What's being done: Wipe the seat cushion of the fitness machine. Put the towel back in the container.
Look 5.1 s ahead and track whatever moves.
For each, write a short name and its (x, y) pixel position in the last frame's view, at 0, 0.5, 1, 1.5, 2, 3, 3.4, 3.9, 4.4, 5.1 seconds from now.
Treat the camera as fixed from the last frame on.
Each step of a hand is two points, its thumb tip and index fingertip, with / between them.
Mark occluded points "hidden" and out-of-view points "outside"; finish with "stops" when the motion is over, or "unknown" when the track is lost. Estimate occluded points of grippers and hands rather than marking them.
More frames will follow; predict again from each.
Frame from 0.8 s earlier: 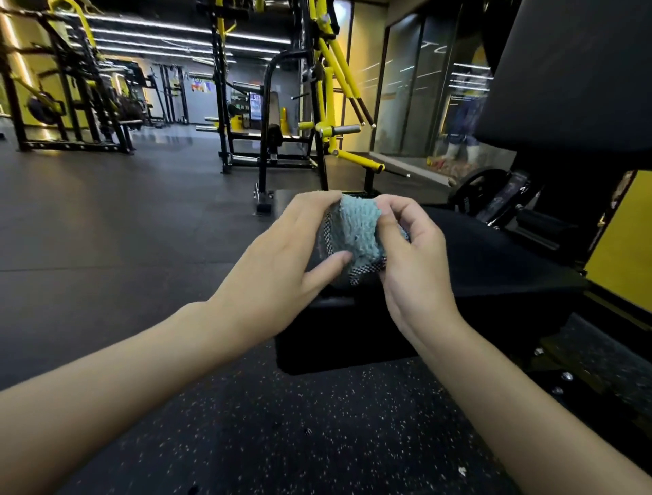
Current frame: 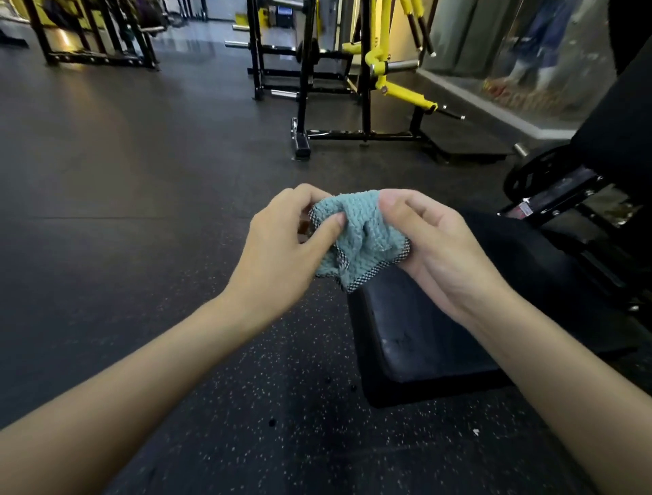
teal towel with checkered trim: (359, 238) (307, 108) outside hidden hidden hidden hidden hidden hidden hidden
left hand: (341, 213)/(342, 213) (276, 60)/(282, 30) unknown
right hand: (374, 196)/(362, 206) (322, 77)/(317, 74) outside unknown

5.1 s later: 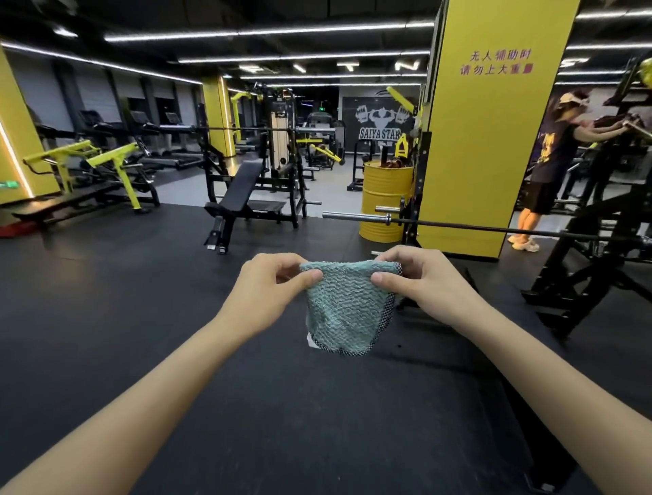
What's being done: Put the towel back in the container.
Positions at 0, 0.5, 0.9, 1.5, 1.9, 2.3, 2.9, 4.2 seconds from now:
teal towel with checkered trim: (350, 305) (318, 230) (325, 206) (316, 198) (308, 190) (315, 199) (324, 233) (318, 324)
left hand: (318, 273)/(318, 278) (300, 213)/(301, 216) (311, 195)/(312, 197) (306, 190)/(307, 192) (300, 185)/(301, 186) (309, 195)/(310, 195) (318, 230)/(320, 230) (314, 316)/(314, 318)
right hand: (371, 276)/(371, 272) (331, 213)/(331, 210) (333, 194)/(333, 192) (324, 189)/(323, 186) (315, 185)/(314, 183) (322, 196)/(322, 195) (330, 232)/(329, 230) (324, 321)/(323, 320)

